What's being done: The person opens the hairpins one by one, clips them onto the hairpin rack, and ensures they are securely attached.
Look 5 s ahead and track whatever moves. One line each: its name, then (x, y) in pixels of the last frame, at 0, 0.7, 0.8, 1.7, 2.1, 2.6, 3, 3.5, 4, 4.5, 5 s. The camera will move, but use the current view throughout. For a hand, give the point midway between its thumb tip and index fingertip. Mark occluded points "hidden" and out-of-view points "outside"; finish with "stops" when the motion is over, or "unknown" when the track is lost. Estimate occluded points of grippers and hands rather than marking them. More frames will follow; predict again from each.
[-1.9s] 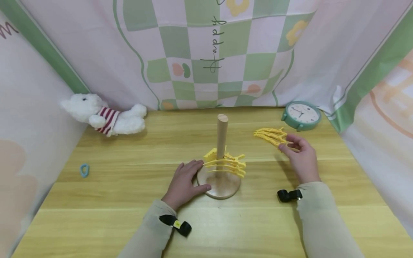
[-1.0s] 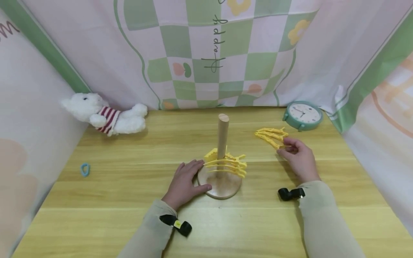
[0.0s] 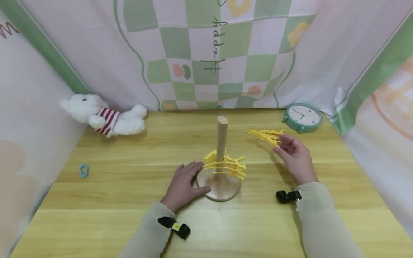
yellow hair clip: (266, 138) (265, 131) (264, 132) (257, 142) (247, 148) (237, 153) (230, 153) (225, 154) (222, 157) (226, 157) (226, 157)
right hand: (285, 142) (287, 139) (286, 139) (285, 150) (276, 155) (265, 159) (257, 161) (253, 164) (248, 164) (253, 162) (252, 163)

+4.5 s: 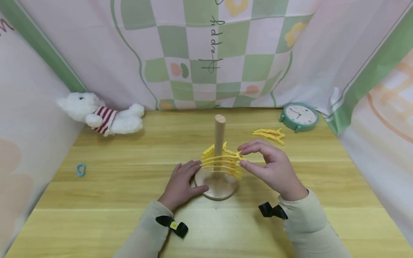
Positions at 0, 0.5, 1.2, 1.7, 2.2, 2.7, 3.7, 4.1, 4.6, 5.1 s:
right hand: (250, 161) (250, 161) (249, 161) (254, 156) (271, 140) (281, 135) (291, 138) (294, 139) (288, 142) (285, 144)

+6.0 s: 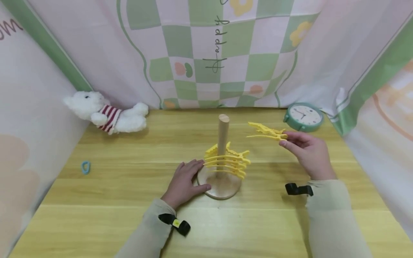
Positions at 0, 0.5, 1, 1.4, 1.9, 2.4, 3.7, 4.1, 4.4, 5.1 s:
yellow hair clip: (267, 133) (259, 137) (246, 144) (236, 145) (229, 147) (228, 152) stops
right hand: (290, 138) (284, 145) (272, 149) (263, 152) (256, 153) (254, 154) (260, 151) (271, 142) (277, 136) (286, 133)

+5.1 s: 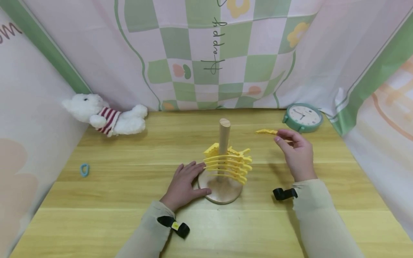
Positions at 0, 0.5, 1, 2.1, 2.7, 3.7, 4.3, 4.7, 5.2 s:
yellow hair clip: (271, 132) (271, 132) (271, 132) (266, 133) (267, 133) (270, 133) (264, 124) (256, 131) (241, 141)
right hand: (285, 133) (290, 135) (294, 136) (289, 137) (284, 138) (290, 136) (290, 131) (288, 139) (275, 148)

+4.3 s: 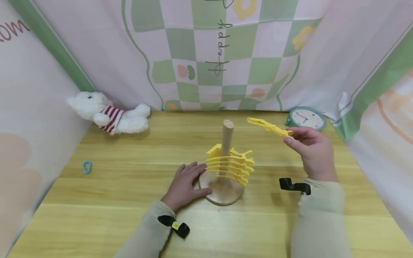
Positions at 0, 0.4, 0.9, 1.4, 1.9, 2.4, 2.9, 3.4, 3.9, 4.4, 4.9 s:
yellow hair clip: (270, 127) (264, 134) (249, 144) (236, 148) (234, 146) (230, 145) (231, 146) (229, 147) stops
right hand: (293, 134) (292, 142) (278, 151) (265, 154) (262, 153) (259, 153) stops

